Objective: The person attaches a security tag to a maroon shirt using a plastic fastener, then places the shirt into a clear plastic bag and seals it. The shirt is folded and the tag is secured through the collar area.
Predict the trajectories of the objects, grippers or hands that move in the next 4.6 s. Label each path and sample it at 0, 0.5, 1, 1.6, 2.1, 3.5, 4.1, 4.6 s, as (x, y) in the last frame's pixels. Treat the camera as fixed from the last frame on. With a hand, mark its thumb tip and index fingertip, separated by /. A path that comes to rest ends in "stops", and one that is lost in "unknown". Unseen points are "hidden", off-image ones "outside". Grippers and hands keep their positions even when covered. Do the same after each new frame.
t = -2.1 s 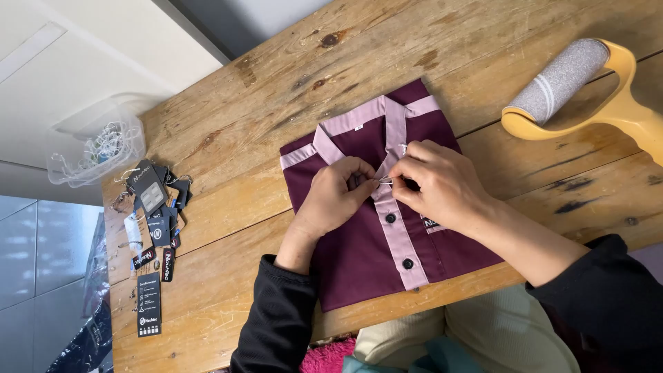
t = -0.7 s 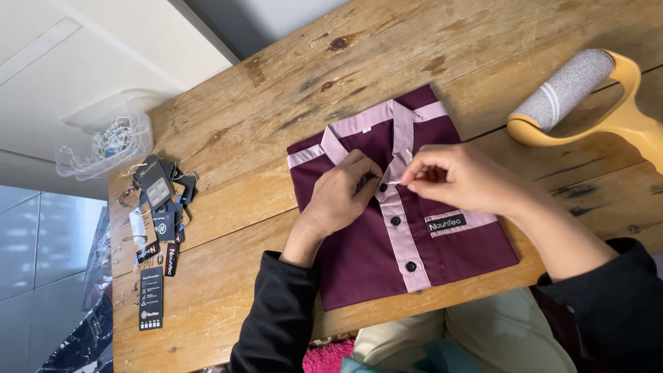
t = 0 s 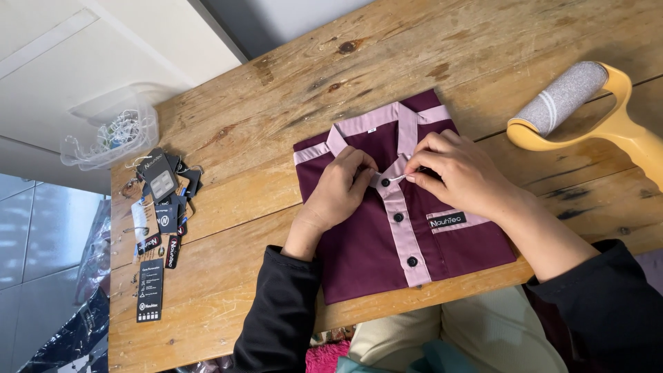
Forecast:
left hand: (369, 171)/(376, 170) (371, 178)/(380, 167) (367, 171)/(371, 168) (369, 163)/(371, 162) (362, 165)/(362, 159) (362, 174)/(370, 166) (358, 173)/(364, 171) (364, 165)/(363, 166)

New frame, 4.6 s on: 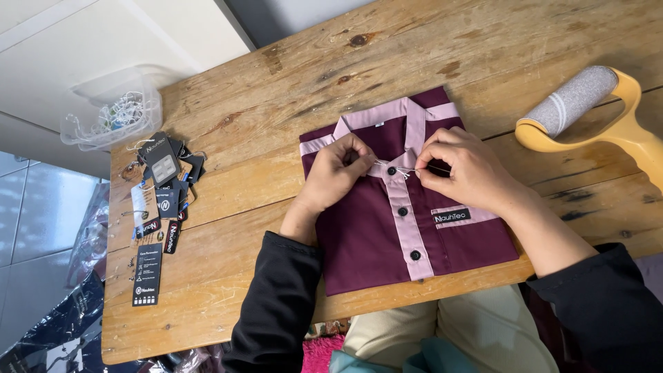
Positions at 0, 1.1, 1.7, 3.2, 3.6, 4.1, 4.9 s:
white tag string: (398, 170) (398, 168) (397, 169) (384, 169) (390, 174) (377, 169) (375, 165)
left hand: (373, 158)/(372, 159) (371, 159)/(367, 148) (375, 163)/(373, 164) (367, 172)/(376, 158) (363, 170)/(376, 160) (364, 174)/(376, 156) (371, 169)/(373, 159)
right hand: (418, 173)/(426, 170) (417, 174)/(426, 169) (415, 175)/(424, 173) (401, 171)/(401, 166) (399, 174)/(403, 172) (377, 181)/(380, 166) (400, 177)/(405, 172)

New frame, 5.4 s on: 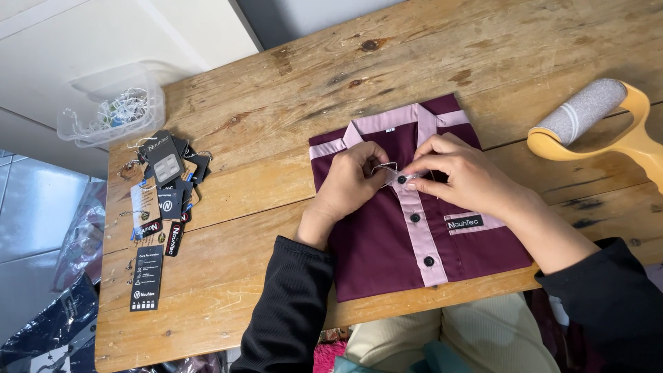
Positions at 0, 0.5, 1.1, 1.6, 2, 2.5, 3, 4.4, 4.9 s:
white tag string: (392, 168) (404, 173) (410, 175) (410, 172) (411, 175) (412, 179) (409, 179) stops
wooden toothpick: (436, 195) (434, 186) stops
left hand: (383, 174)/(386, 165) (392, 177)/(389, 170) (388, 172)/(387, 173) (387, 162)/(381, 164) (386, 176)/(389, 159) (382, 175)/(398, 162) (377, 183)/(389, 148) (388, 178)/(399, 170) (383, 170)/(387, 164)
right hand: (410, 185)/(411, 174) (432, 175)/(430, 173) (442, 179)/(442, 180) (441, 184)/(443, 184) (445, 187)/(447, 186) (446, 186)/(449, 184) (438, 188)/(451, 180) stops

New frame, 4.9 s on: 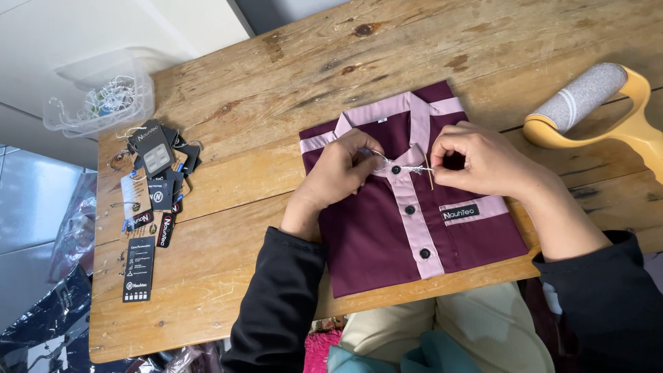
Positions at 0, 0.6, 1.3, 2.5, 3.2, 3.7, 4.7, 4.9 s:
white tag string: (401, 166) (391, 164) (376, 158) (396, 168) (383, 163) (382, 162) (376, 149) (374, 152)
wooden toothpick: (429, 172) (428, 172) (429, 173) (432, 178) (477, 172) (511, 168) stops
left hand: (377, 159)/(382, 153) (372, 148)/(377, 149) (318, 119)/(307, 105) (361, 167)/(362, 162) (367, 164)/(368, 161) (361, 163)/(364, 159) (368, 148)/(367, 145) (367, 151)/(369, 148)
right hand: (431, 173)/(445, 168) (432, 173)/(446, 168) (433, 175)/(445, 169) (435, 192)/(441, 173) (405, 175)/(397, 155) (379, 164)/(373, 152) (372, 156)/(372, 141) (374, 154)/(371, 145)

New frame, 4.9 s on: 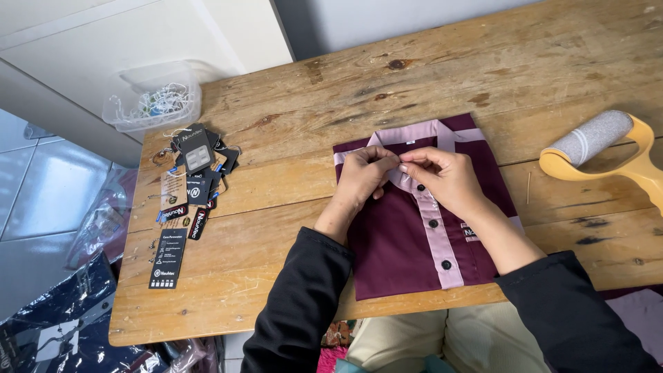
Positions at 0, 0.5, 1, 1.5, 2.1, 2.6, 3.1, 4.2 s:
dark hang tag with silver panel: (196, 151) (196, 151) (196, 151) (204, 141) (234, 134) stops
left hand: (397, 163)/(398, 161) (392, 166)/(394, 165) (183, 166)/(190, 155) (217, 162)/(192, 164) (173, 165)/(171, 152) (182, 199)/(166, 180) (208, 207)/(196, 187) (384, 163)/(386, 150)
right hand: (403, 166)/(402, 158) (400, 167)/(397, 165) (404, 175)/(403, 171) (402, 178)/(401, 174) (401, 179)/(401, 176) (401, 178)/(400, 174) (401, 178)/(401, 174) (397, 173)/(399, 169)

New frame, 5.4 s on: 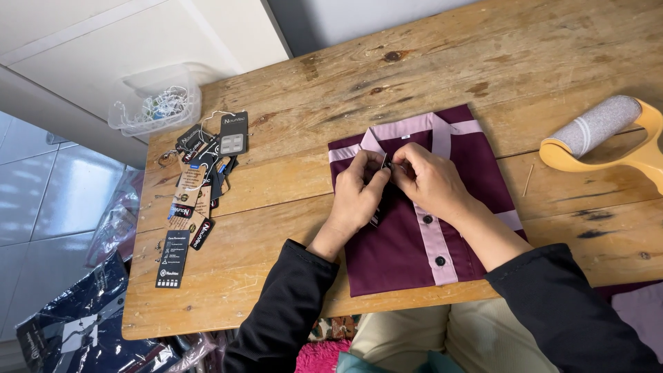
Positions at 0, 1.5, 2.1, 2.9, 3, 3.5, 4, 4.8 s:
white tag string: hidden (392, 166) (396, 165) (397, 172) (397, 172) (397, 177) (415, 183) (419, 182)
long black hang tag: (379, 193) (383, 194) (384, 196) (376, 196) (377, 196) (379, 196) (382, 201) (389, 205)
left hand: (384, 172)/(384, 164) (383, 169)/(387, 164) (387, 165)/(388, 164) (378, 167)/(385, 168) (379, 168)/(388, 168) (378, 172)/(394, 167) stops
right hand: (392, 167)/(395, 164) (395, 163)/(392, 163) (396, 167)/(394, 163) (392, 172)/(391, 167) (391, 172)/(392, 167) (393, 168)/(392, 166) (397, 175)/(399, 158) (416, 153)/(412, 143)

